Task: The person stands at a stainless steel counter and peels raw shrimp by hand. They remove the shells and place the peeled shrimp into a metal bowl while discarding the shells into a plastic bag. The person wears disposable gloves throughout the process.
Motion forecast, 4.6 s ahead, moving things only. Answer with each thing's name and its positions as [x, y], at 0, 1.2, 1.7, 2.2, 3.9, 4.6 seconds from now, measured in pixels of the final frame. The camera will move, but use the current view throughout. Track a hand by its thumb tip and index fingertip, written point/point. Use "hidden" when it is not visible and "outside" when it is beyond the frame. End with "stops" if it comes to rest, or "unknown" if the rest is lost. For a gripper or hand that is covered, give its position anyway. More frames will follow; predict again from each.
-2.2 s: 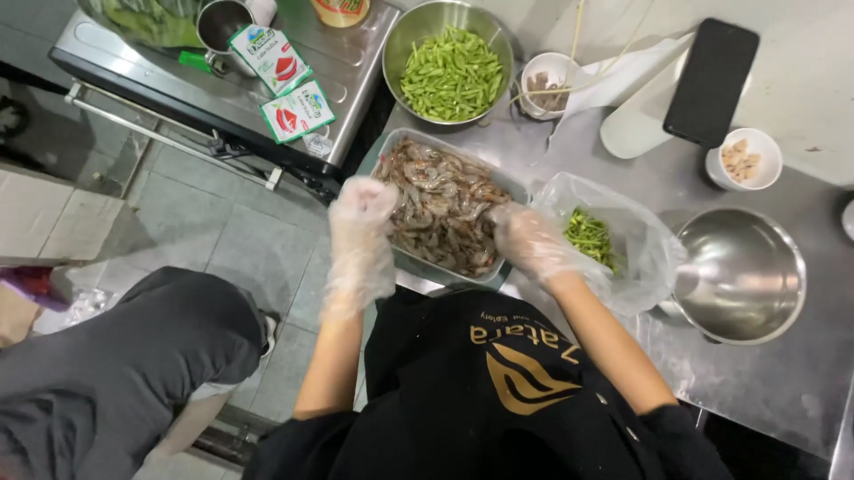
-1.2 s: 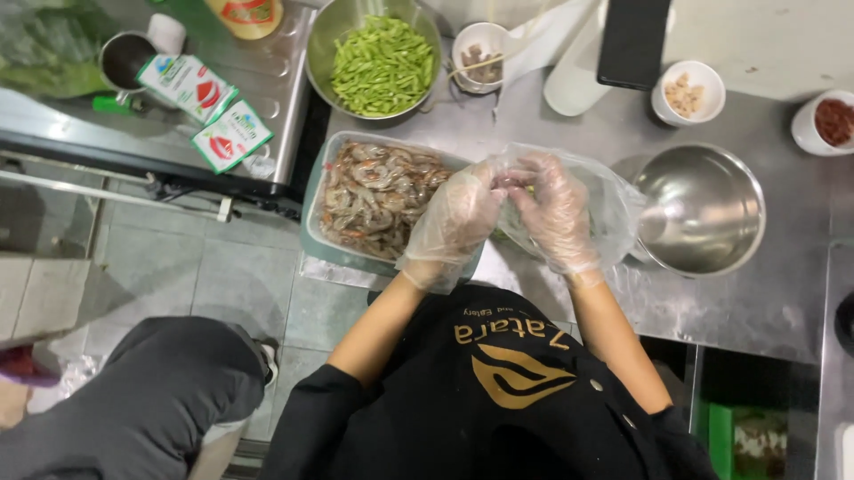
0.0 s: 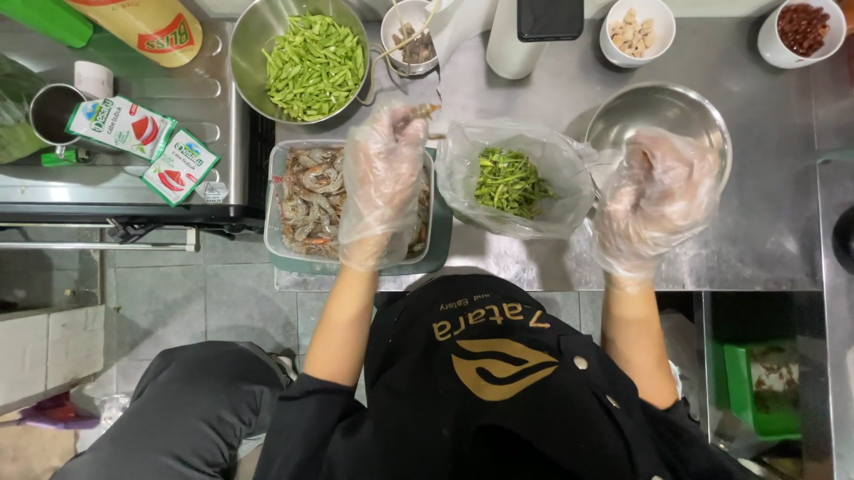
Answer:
clear plastic bag with green scraps: [514, 180] [514, 180] [514, 180] [514, 180] [509, 198] [502, 156]
steel mixing bowl: [657, 144] [657, 144] [657, 144] [657, 144] [629, 186] [618, 197]
raw shrimp: [422, 111] [485, 156] [505, 176] [504, 177] hidden [585, 214]
left hand: [412, 121]/[424, 131] [501, 158]/[501, 149] [513, 176]/[513, 163] [510, 195]/[510, 177] [477, 160]/[475, 153] [499, 104]/[487, 99]
right hand: [654, 143]/[637, 138] [514, 201]/[520, 211] [501, 182]/[493, 177] [503, 184]/[502, 181] [560, 246]/[572, 241] [546, 249]/[550, 227]

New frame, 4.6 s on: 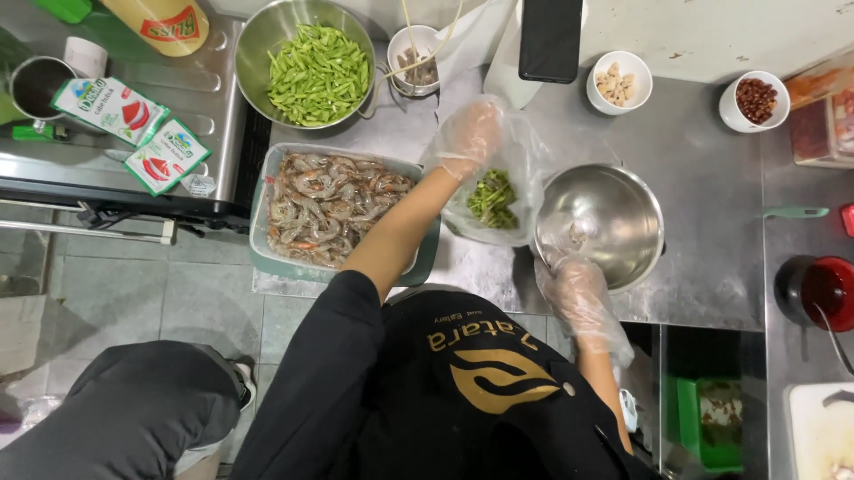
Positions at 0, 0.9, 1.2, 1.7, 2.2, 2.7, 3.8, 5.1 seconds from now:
clear plastic bag with green scraps: [494, 180] [503, 169] [501, 169] [478, 167] [478, 167] [494, 188] [495, 204] [499, 191]
steel mixing bowl: [599, 228] [602, 231] [582, 237] [537, 245] [583, 232] [609, 231] stops
raw shrimp: hidden hidden hidden hidden [385, 210] [430, 198] [458, 205] [492, 194]
left hand: [494, 131]/[482, 126] [439, 172]/[439, 170] [444, 173]/[439, 151] [399, 226]/[395, 227] [389, 224]/[391, 218] [434, 203]/[430, 192] [477, 216]/[471, 219] [471, 215]/[479, 222]
right hand: [530, 271]/[535, 250] [555, 191]/[609, 155] [523, 299]/[535, 286] [493, 228]/[491, 222] [504, 281]/[527, 269] [473, 258]/[478, 258] [505, 214]/[505, 214] [496, 201]/[483, 203]

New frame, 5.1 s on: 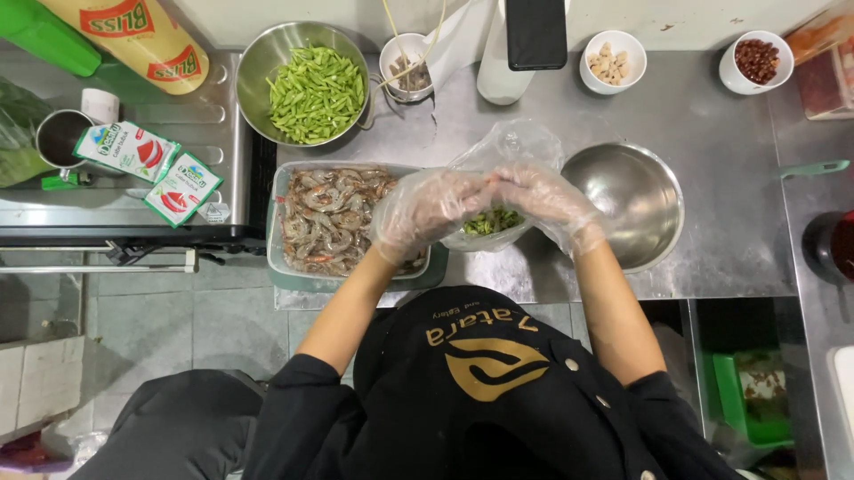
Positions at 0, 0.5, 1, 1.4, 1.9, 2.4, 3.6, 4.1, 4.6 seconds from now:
raw shrimp: [492, 181] [478, 187] [463, 176] [466, 189] [442, 171] [459, 188] [561, 175] hidden hidden
left hand: [475, 205]/[484, 211] [446, 188]/[448, 195] [476, 189]/[471, 188] [479, 190]/[472, 189] [465, 176]/[458, 168] [470, 205]/[478, 202] [434, 192]/[426, 201] [384, 209]/[376, 225] [467, 180]/[466, 186]
right hand: [497, 188]/[485, 192] [483, 193]/[491, 205] [490, 199]/[493, 197] [470, 212]/[476, 216] [483, 209]/[490, 194] [471, 206]/[474, 199] [542, 187]/[538, 173] [556, 193]/[558, 176] [478, 196]/[485, 199]

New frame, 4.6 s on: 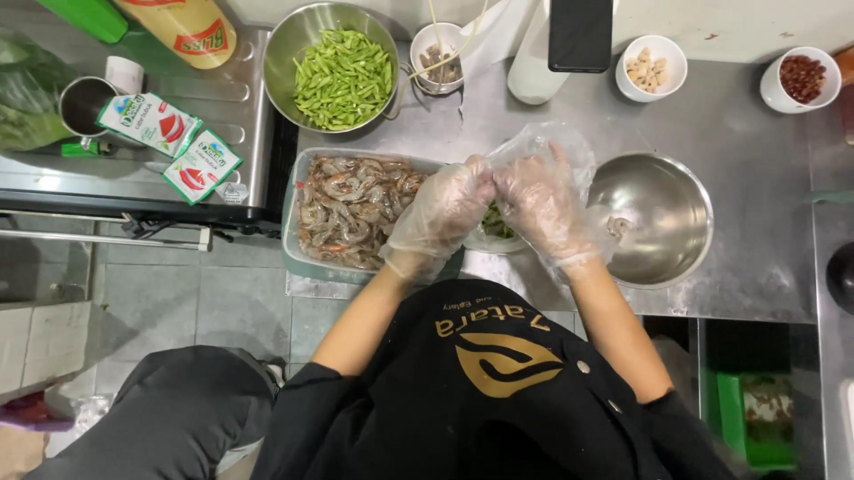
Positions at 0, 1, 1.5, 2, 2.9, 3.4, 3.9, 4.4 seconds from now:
raw shrimp: [488, 171] [503, 185] [506, 181] [503, 180] [521, 179] hidden hidden hidden
left hand: [498, 182]/[496, 188] [517, 171]/[513, 177] [515, 174]/[511, 177] [517, 191]/[504, 178] [512, 195]/[507, 174] [414, 191]/[422, 206] [356, 204]/[353, 193] [474, 193]/[474, 181]
right hand: [503, 198]/[510, 201] [496, 202]/[499, 216] [506, 202]/[503, 209] [537, 190]/[533, 183] [523, 190]/[516, 181] [604, 197]/[598, 189] [582, 207]/[593, 197] [483, 193]/[484, 187]

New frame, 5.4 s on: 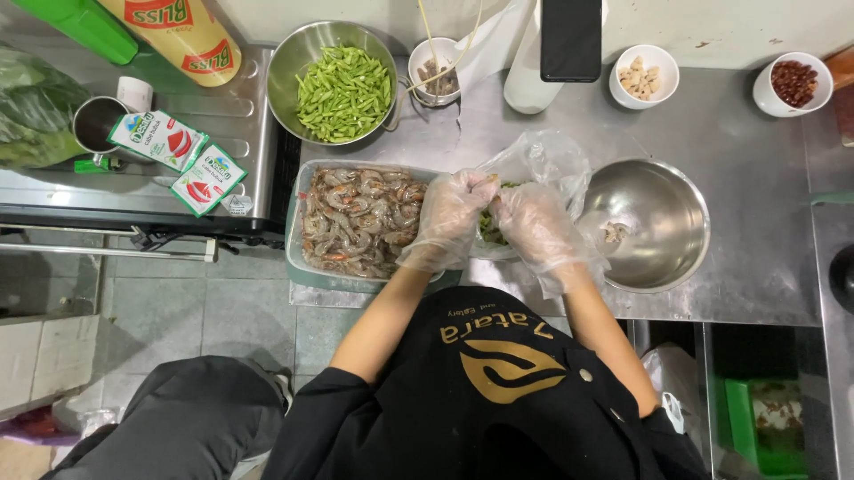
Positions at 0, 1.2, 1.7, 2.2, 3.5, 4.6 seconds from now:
raw shrimp: [492, 185] [627, 216] hidden hidden hidden hidden
raw shrimp: hidden hidden hidden [420, 200] [522, 192] [503, 193]
left hand: [505, 179]/[498, 189] [430, 196]/[430, 217] [336, 211]/[370, 196] [417, 209]/[416, 210] [530, 205]/[526, 206] [532, 204]/[534, 195]
right hand: [511, 218]/[526, 220] [613, 223]/[605, 202] [588, 208]/[578, 193] [413, 215]/[392, 202] [531, 209]/[525, 208] [511, 203]/[511, 187]

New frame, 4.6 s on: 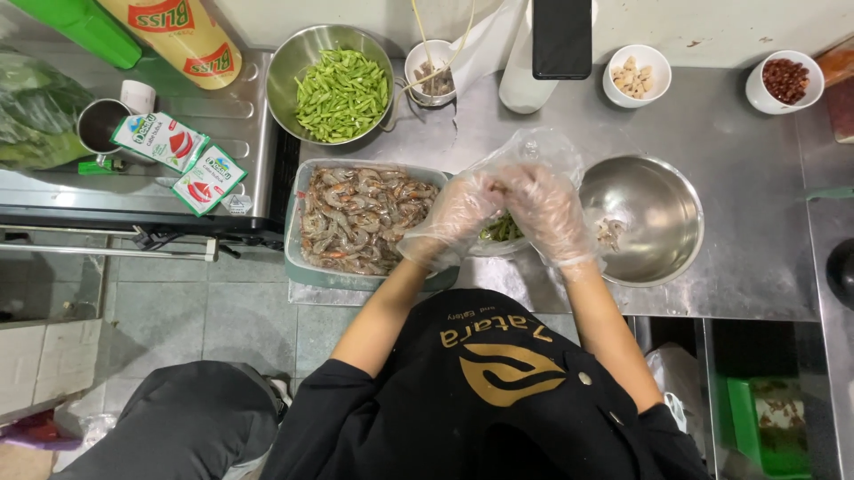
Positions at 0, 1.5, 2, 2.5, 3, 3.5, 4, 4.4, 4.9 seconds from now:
raw shrimp: [496, 185] [511, 185] [599, 228] hidden hidden hidden hidden hidden hidden
raw shrimp: hidden hidden hidden [402, 202] [464, 176] [507, 168] [466, 195] [464, 198] [485, 192]
left hand: [523, 194]/[526, 186] [506, 190]/[502, 196] [400, 211]/[397, 221] [415, 205]/[414, 201] [480, 180]/[477, 182] [496, 154]/[485, 145] [457, 114]/[412, 112] [462, 157]/[475, 146] [497, 197]/[507, 186]
right hand: [505, 195]/[504, 179] [503, 189]/[505, 186] [630, 213]/[632, 189] [483, 204]/[476, 180] [484, 207]/[472, 205] [514, 181]/[496, 156] [447, 208]/[453, 209] [460, 207]/[446, 200] [500, 203]/[471, 189]

